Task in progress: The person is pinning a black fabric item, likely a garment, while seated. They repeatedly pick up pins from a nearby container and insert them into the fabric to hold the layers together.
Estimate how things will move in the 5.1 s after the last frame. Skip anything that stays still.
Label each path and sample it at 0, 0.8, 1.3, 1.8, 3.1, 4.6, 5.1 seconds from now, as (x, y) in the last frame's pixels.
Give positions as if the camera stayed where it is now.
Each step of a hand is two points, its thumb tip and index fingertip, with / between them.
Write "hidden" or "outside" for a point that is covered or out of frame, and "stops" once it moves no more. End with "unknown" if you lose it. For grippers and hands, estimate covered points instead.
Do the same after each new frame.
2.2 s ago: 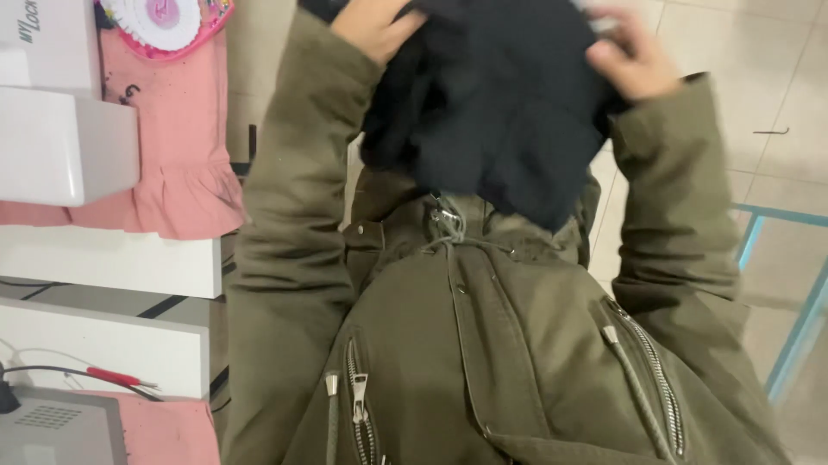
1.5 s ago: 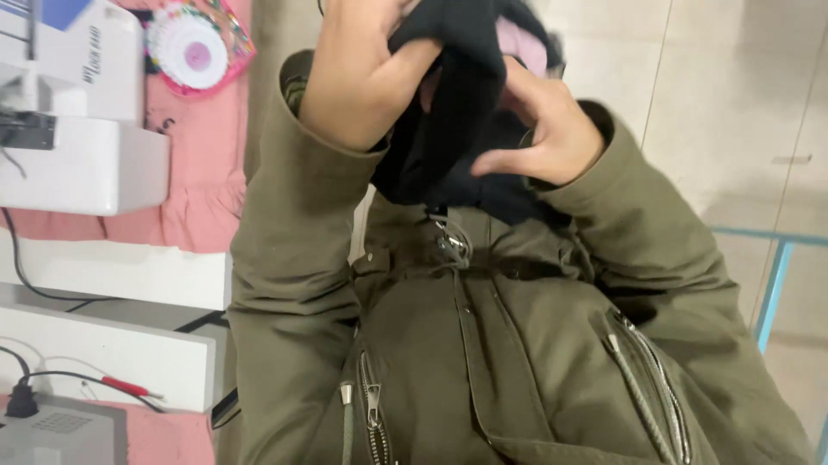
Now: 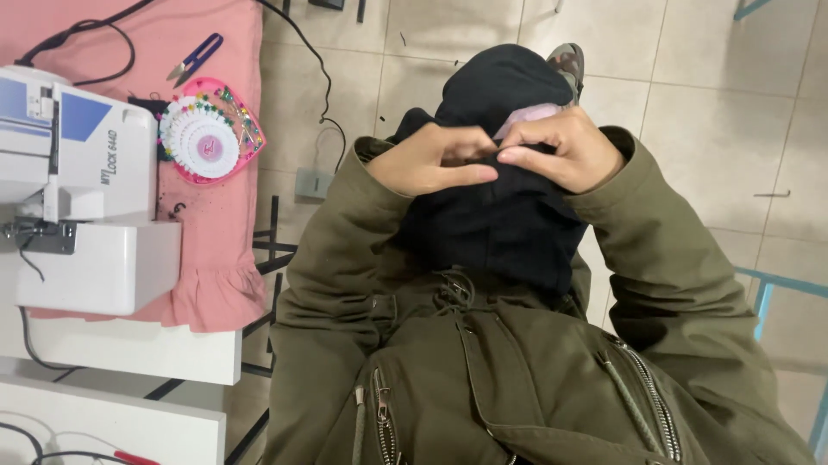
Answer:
black fabric band loop: (495, 152) (495, 165) (443, 50) (306, 146) (374, 137) (400, 42) (541, 57)
black hooded garment with pink lining: (494, 207) (494, 207) (494, 207) (471, 186) (492, 169) (510, 152) (510, 152)
left hand: (491, 176)/(498, 183) (288, 93)/(311, 120) (357, 83)/(389, 78) (373, 139)/(363, 97) (421, 163)/(406, 127) (395, 44)/outside outside
right hand: (502, 157)/(504, 155) (646, 197)/(609, 181) (649, 58)/(647, 46) (545, 231)/(547, 205) (712, 115)/(719, 105) (429, 100)/(426, 49) unknown

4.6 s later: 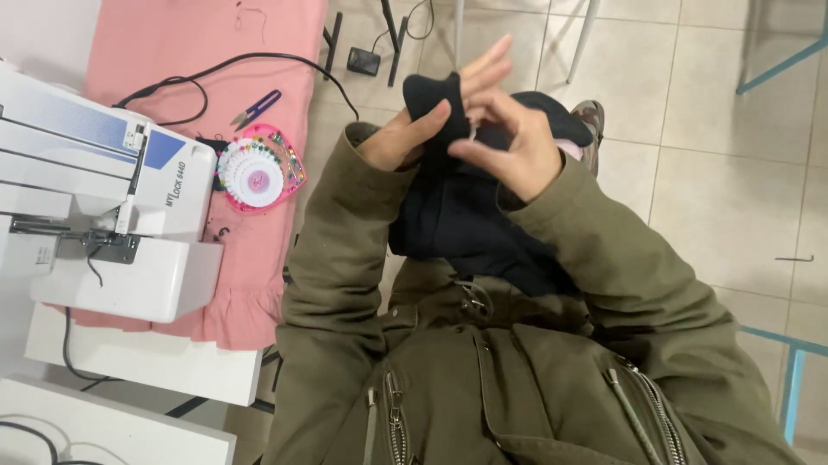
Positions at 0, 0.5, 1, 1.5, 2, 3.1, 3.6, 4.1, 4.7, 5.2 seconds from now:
black fabric band loop: (437, 106) (549, 123) (527, 138) (520, 150) (503, 178) (514, 185) (512, 189) (506, 188) (457, 194) (411, 178)
left hand: (436, 105)/(498, 73) (444, 71)/(459, 67) (488, 199)/(487, 191) (494, 210)/(484, 197) (488, 226)/(491, 219) (500, 225)/(492, 228) (495, 228)/(488, 231) (497, 231)/(494, 214) (463, 231)/(457, 211) (426, 212)/(418, 204)

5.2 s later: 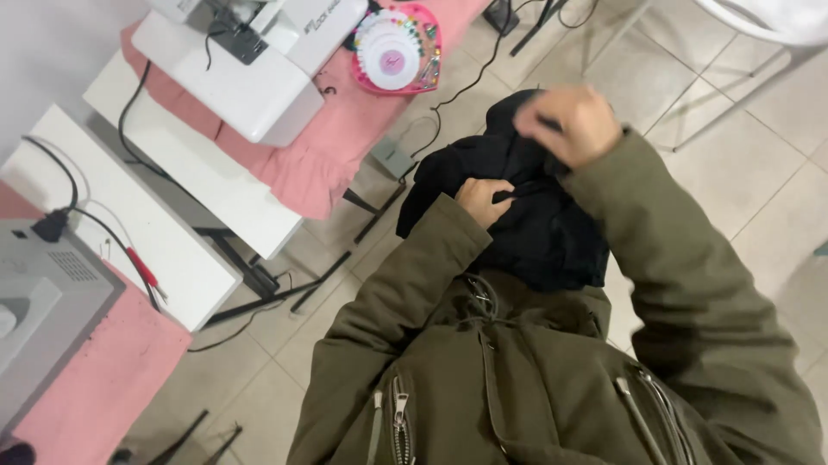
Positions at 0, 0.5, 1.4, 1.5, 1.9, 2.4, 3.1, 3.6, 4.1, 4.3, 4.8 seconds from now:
black fabric band loop: (520, 161) (509, 163) hidden hidden hidden (535, 167) (546, 174) stops
teal-headed sewing pin: hidden hidden hidden hidden hidden hidden (529, 200) (533, 208) (526, 217) (525, 215) hidden
left hand: (512, 201)/(510, 189) (505, 203)/(503, 192) (494, 191)/(490, 182) (490, 187)/(485, 178) (490, 180)/(483, 171) (518, 207)/(514, 193) (514, 208)/(523, 193) (525, 199)/(521, 186) (527, 209)/(530, 194) (524, 201)/(522, 188) (522, 205)/(521, 198)
right hand: (523, 131)/(525, 127) (460, 65)/(452, 61) (374, 119)/(356, 109) (362, 132)/(349, 122) (391, 138)/(361, 130) (539, 193)/(539, 186) (543, 210)/(550, 201) (540, 221)/(544, 223) (530, 223)/(534, 229) (529, 223)/(532, 225) (533, 223)/(540, 225)

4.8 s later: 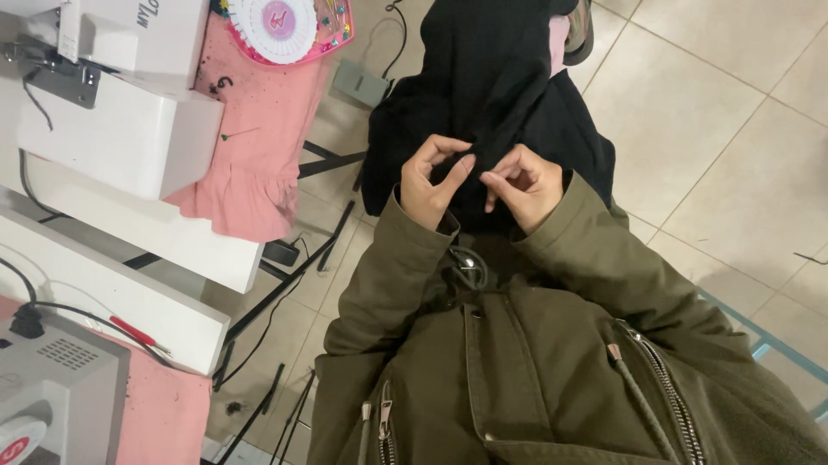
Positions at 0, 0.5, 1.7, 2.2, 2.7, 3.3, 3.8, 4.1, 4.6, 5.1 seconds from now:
black fabric band loop: (492, 114) (479, 107) (466, 88) (479, 99) (491, 103) (496, 95) (488, 99) (483, 103) (498, 84) (510, 50)
teal-headed sewing pin: hidden hidden (555, 157) (553, 165) (551, 174) (535, 176) (549, 248) (560, 309) outside outside
left hand: (469, 160)/(467, 150) (473, 178)/(483, 152) (389, 128)/(406, 72) (408, 178)/(428, 172) (455, 144)/(463, 106) (545, 154)/(539, 139) (519, 196)/(540, 175) (523, 184)/(521, 163) (525, 127)/(495, 132) (507, 60)/(529, 41)
right hand: (490, 174)/(499, 174) (499, 180)/(493, 125) (576, 156)/(568, 92) (548, 182)/(546, 139) (562, 155)/(562, 136) (543, 175)/(542, 182) (587, 366)/(581, 343) (605, 427)/(595, 408) (558, 137)/(561, 108) (553, 140)/(555, 103)

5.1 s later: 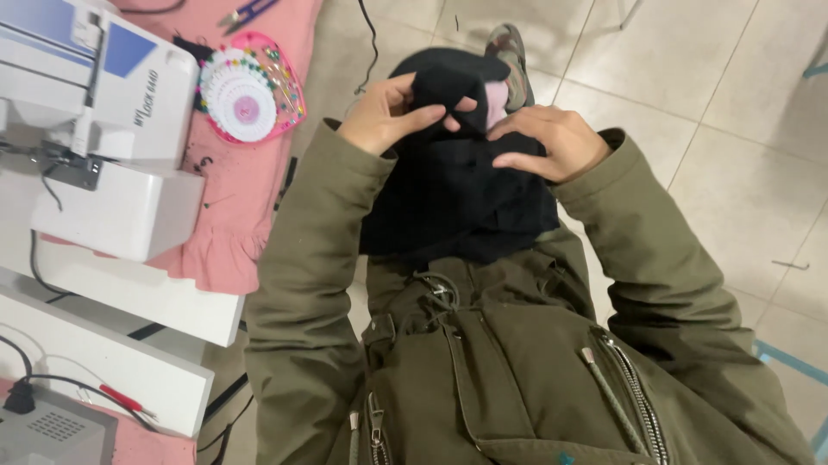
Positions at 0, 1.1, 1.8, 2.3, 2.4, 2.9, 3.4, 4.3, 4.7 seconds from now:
black fabric band loop: (446, 101) (517, 84) (450, 55) (444, 121) (444, 128) (450, 133) (473, 112) (528, 148) (529, 149)
teal-headed sewing pin: (565, 457) (565, 457) (565, 457) (581, 443) (585, 440) (602, 425) (480, 146) (526, 170) (534, 166)
left hand: (442, 108)/(459, 93) (470, 216)/(481, 119) (385, 12)/outside (418, 105)/(422, 55) (425, 122)/(421, 61) (438, 144)/(443, 58) (460, 150)/(490, 91) (504, 158)/(506, 146) (519, 150)/(506, 150)
right hand: (499, 169)/(495, 138) (575, 42)/(517, 4) (506, 119)/(491, 67) outside outside (589, 372)/(598, 372) (504, 131)/(506, 121) (543, 167)/(553, 161) (566, 158)/(572, 157)

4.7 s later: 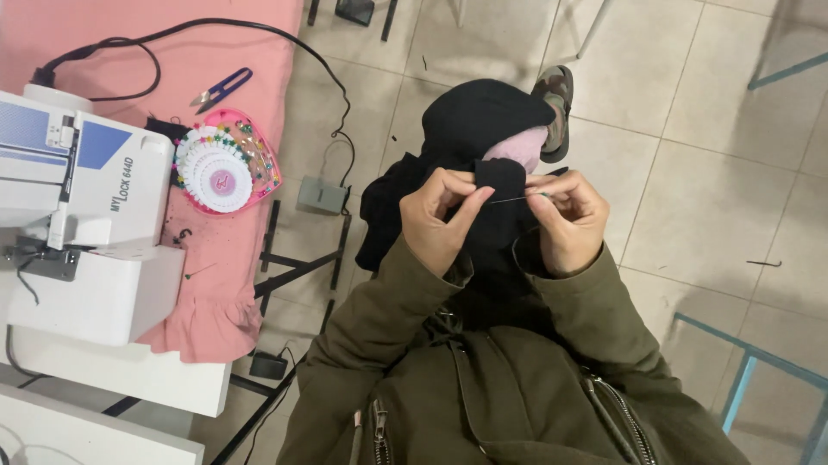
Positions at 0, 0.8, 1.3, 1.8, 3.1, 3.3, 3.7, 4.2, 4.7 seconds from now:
black fabric band loop: (499, 191) (494, 187) (503, 193) (506, 182) (538, 225) (525, 232) (500, 285) (477, 209) (490, 203)
teal-headed sewing pin: (508, 200) (509, 190) (525, 194) (545, 199) (616, 236) (605, 240) (632, 260) (582, 199) hidden
left hand: (489, 195)/(476, 195) (490, 195)/(496, 179) (491, 206)/(502, 187) (476, 215)/(477, 134) (496, 228)/(503, 218) (471, 224)/(484, 213) (374, 324)/(406, 259) (370, 241)/(371, 222) (417, 242)/(407, 227)
right hand: (535, 195)/(541, 193) (525, 191)/(535, 192) (527, 187)/(530, 189) (524, 205)/(521, 193) (611, 188)/(601, 220) (594, 195)/(600, 219) (606, 230)/(610, 237) (568, 174)/(560, 191) (579, 169)/(566, 184)

